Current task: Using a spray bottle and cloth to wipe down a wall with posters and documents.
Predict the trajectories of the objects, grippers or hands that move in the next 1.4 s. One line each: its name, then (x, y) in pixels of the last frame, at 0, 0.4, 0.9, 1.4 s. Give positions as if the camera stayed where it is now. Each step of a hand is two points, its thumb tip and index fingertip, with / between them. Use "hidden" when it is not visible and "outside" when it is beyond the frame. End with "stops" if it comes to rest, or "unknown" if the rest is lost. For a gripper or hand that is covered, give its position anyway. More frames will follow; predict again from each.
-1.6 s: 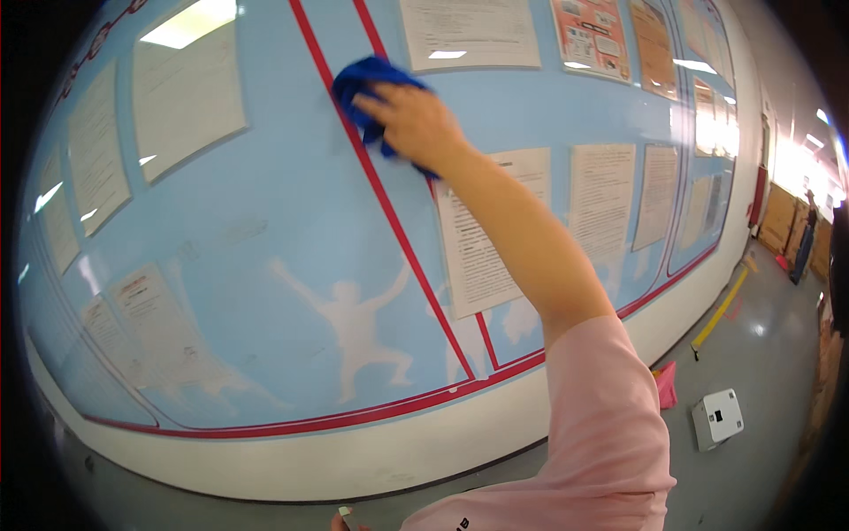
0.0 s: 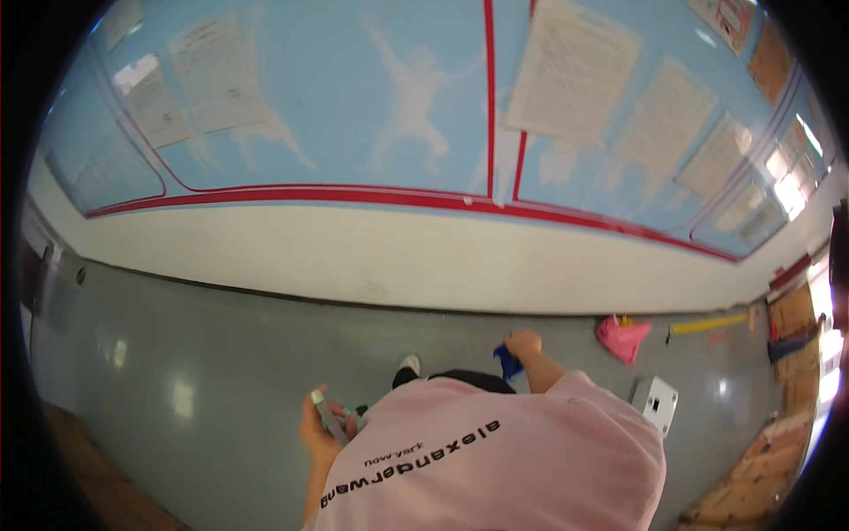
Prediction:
blue cleaning cloth: (508, 361) (515, 379) (519, 390) (581, 403)
green spray bottle with grey nozzle: (341, 423) (366, 412) (389, 364) (576, 135)
left hand: (344, 413)/(316, 390) (373, 403)/(354, 371) (398, 350)/(389, 321) (600, 112)/(590, 100)
right hand: (500, 336)/(508, 341) (514, 359)/(518, 362) (521, 371)/(524, 374) (584, 387)/(585, 393)

